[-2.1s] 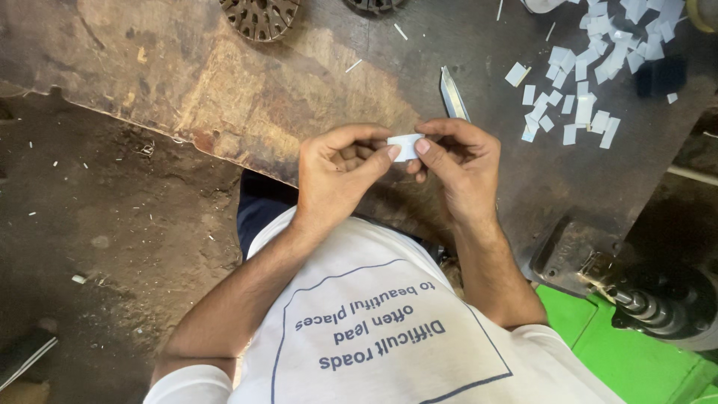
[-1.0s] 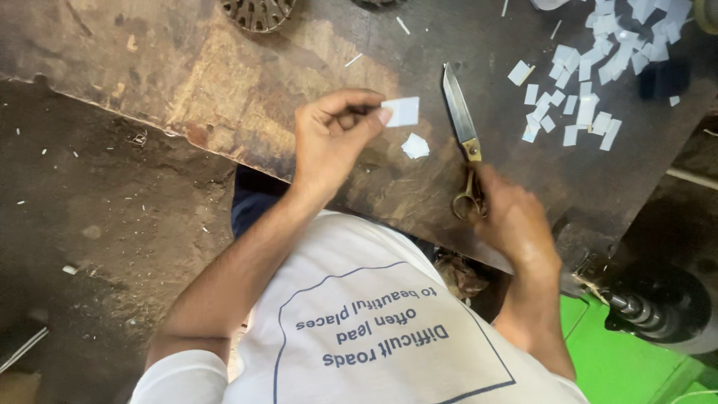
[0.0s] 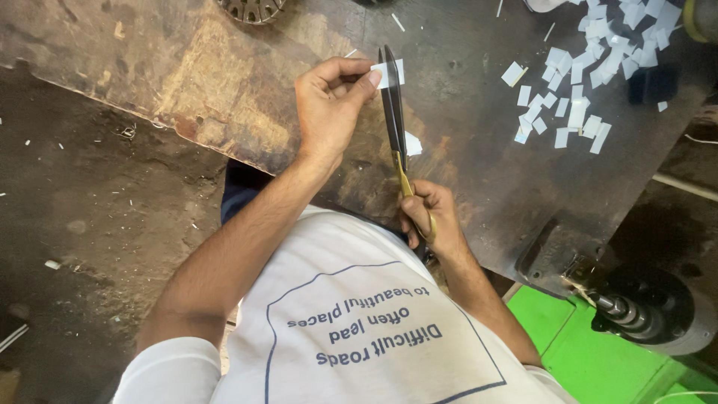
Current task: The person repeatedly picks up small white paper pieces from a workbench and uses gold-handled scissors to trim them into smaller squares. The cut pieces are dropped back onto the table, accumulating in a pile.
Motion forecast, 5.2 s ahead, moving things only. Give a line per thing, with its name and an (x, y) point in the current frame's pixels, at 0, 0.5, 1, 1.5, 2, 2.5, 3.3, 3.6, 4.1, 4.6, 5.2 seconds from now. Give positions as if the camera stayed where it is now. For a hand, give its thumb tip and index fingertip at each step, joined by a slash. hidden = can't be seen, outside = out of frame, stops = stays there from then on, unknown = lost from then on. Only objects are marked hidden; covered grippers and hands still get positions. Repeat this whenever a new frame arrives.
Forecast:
gold-handled scissors: (399, 157) (408, 160) (480, 129) (480, 129) (480, 129) (480, 129) (473, 142) (436, 179) (414, 180) (412, 180) (472, 113)
small white paper piece: (387, 74) (384, 92) (397, 136) (375, 114) (413, 105) (413, 119) (402, 88) (404, 76) (404, 77) (405, 83) (401, 76)
small white paper piece: hidden hidden (523, 70) (476, 2) (418, 106) (415, 119) (404, 88) (406, 76) (406, 76) (407, 83) (402, 76)
left hand: (375, 77)/(372, 67) (378, 97)/(380, 85) (393, 132)/(398, 124) (374, 112)/(378, 101) (410, 111)/(410, 91) (409, 127)/(404, 111) (398, 93)/(392, 84) (400, 80)/(393, 65) (397, 81)/(388, 63) (399, 86)/(388, 70) (395, 81)/(393, 57)
right hand: (403, 197)/(400, 208) (403, 198)/(407, 207) (487, 87)/(484, 78) (481, 1)/outside (425, 106)/(424, 90) (485, 154)/(485, 135) (475, 177)/(477, 188) (479, 250)/(424, 226) (453, 252)/(413, 220) (426, 241)/(414, 222) (434, 179)/(438, 165)

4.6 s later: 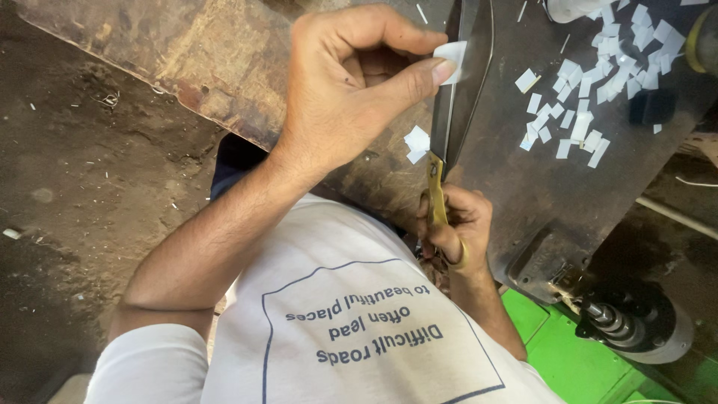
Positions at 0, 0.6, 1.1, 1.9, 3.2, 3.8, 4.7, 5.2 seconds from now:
gold-handled scissors: (435, 166) (504, 106) (608, 5) outside (442, 173) (440, 169) (460, 143) (483, 98)
small white paper piece: (450, 63) (443, 58) (442, 95) (439, 97) (449, 58) (457, 63) (417, 81) (363, 136)
small white paper piece: (452, 63) (444, 58) (444, 95) (442, 97) (455, 57) (464, 62) (419, 81) (366, 135)
left hand: (443, 65)/(436, 48) (435, 62)/(437, 38) (433, 101)/(431, 86) (422, 100)/(421, 84) (434, 62)/(417, 54) (440, 66)/(425, 57) (404, 82)/(404, 63) (365, 136)/(371, 124)
right hand: (437, 230)/(421, 213) (451, 171)/(454, 159) (458, 97)/(487, 72) (480, 108)/(479, 88) (460, 263)/(419, 219) (453, 256)/(418, 216) (443, 174)/(448, 175) (459, 169)/(463, 148)

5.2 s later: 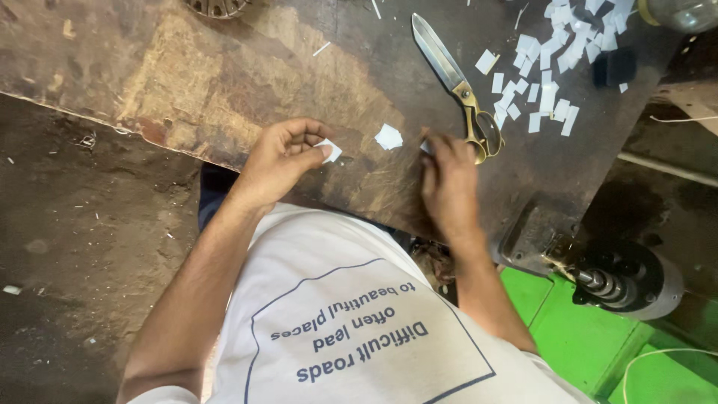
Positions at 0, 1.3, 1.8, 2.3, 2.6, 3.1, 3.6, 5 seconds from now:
small white paper piece: (328, 150) (335, 138) (332, 123) (329, 109) (327, 100) (323, 87) (319, 90) (263, 71)
small white paper piece: (330, 150) (339, 144) (339, 136) (338, 128) (338, 123) (335, 107) (335, 107) hidden
small stack of white paper squares: (388, 137) (388, 137) (389, 132) (389, 127) (390, 124) (383, 120) (377, 127) (346, 107)
left hand: (329, 151)/(333, 137) (323, 137)/(327, 130) unknown
right hand: (432, 160)/(432, 140) (348, 149)/(360, 139) (336, 171)/(354, 165) (337, 147)/(370, 124) (339, 149)/(365, 121) (327, 147)/(351, 116) (332, 147)/(367, 122) (302, 122)/(308, 84)

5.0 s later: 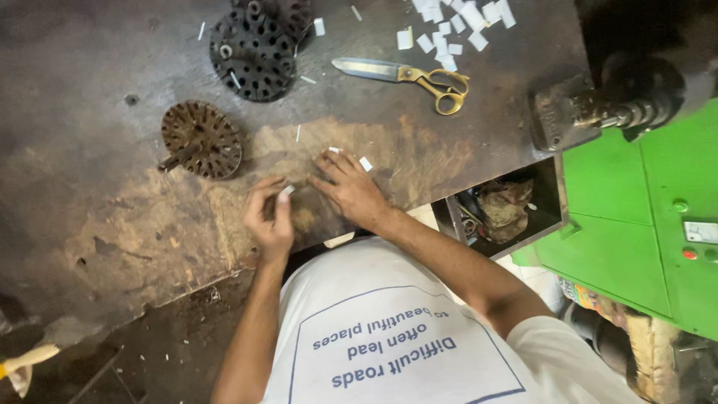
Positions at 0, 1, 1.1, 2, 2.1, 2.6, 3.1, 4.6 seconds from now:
small white paper piece: (286, 192) (352, 166) (352, 165) (350, 166) (344, 168) (371, 167) (309, 223) (386, 181)
white paper rectangle: hidden hidden hidden outside outside (421, 109) (337, 216) (389, 182)
small stack of white paper squares: (350, 157) hidden hidden (567, 57) stops
left hand: (284, 192)/(286, 187) (347, 167)/(347, 166) (347, 168)/(346, 166) (347, 168)/(343, 168) (346, 170)/(340, 170) (370, 174)/(364, 155) (310, 218)/(316, 212) (382, 174)/(380, 176)
right hand: (330, 194)/(315, 173) (552, 54)/(543, 39) (548, 53)/(548, 36) outside outside (429, 117)/(426, 95) (343, 219)/(340, 200) (393, 170)/(389, 165)

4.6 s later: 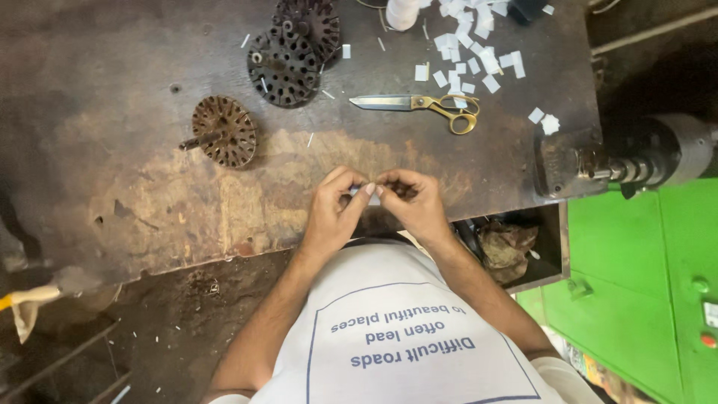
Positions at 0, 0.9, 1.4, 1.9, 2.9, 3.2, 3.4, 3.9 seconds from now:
small white paper piece: (371, 196) hidden hidden hidden (346, 180) (362, 192) (366, 195) (344, 176)
white paper rectangle: (375, 198) hidden hidden hidden (350, 182) (363, 193) (368, 195) (383, 169)
left hand: (368, 187)/(366, 189) (435, 237)/(431, 234) unknown
right hand: (380, 189)/(378, 183) (429, 237)/(431, 222) (454, 239)/(459, 228) (486, 243)/(493, 242) (371, 190)/(369, 179) (367, 192)/(367, 190) (380, 190)/(377, 188) (387, 174)/(388, 165)

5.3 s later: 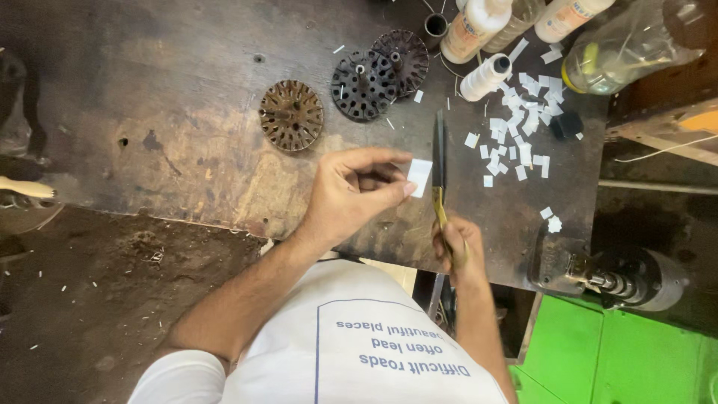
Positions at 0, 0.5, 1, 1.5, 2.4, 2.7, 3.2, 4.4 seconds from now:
gold-handled scissors: (438, 193) (430, 229) (421, 227) (421, 225) (483, 153) (515, 155) (534, 165) (436, 230)
small white paper piece: (416, 177) (435, 154) (432, 153) (434, 152) (427, 201) (439, 192) (451, 196) (433, 160)
white paper rectangle: (420, 177) (438, 153) (436, 151) (437, 151) (428, 201) (441, 191) (454, 195) (436, 160)
left hand: (407, 188)/(408, 157) (422, 165)/(424, 133) (420, 165)/(421, 133) (421, 164)/(425, 132) (411, 210)/(421, 185) (419, 207)/(420, 187) (433, 207)/(433, 194) (423, 161)/(422, 154)
right hand: (447, 224)/(432, 234) (454, 295)/(412, 261) (437, 290)/(406, 265) (408, 271)/(407, 263) (430, 202)/(444, 190) (445, 195)/(462, 185) (457, 200)/(477, 190) (441, 285)/(421, 272)

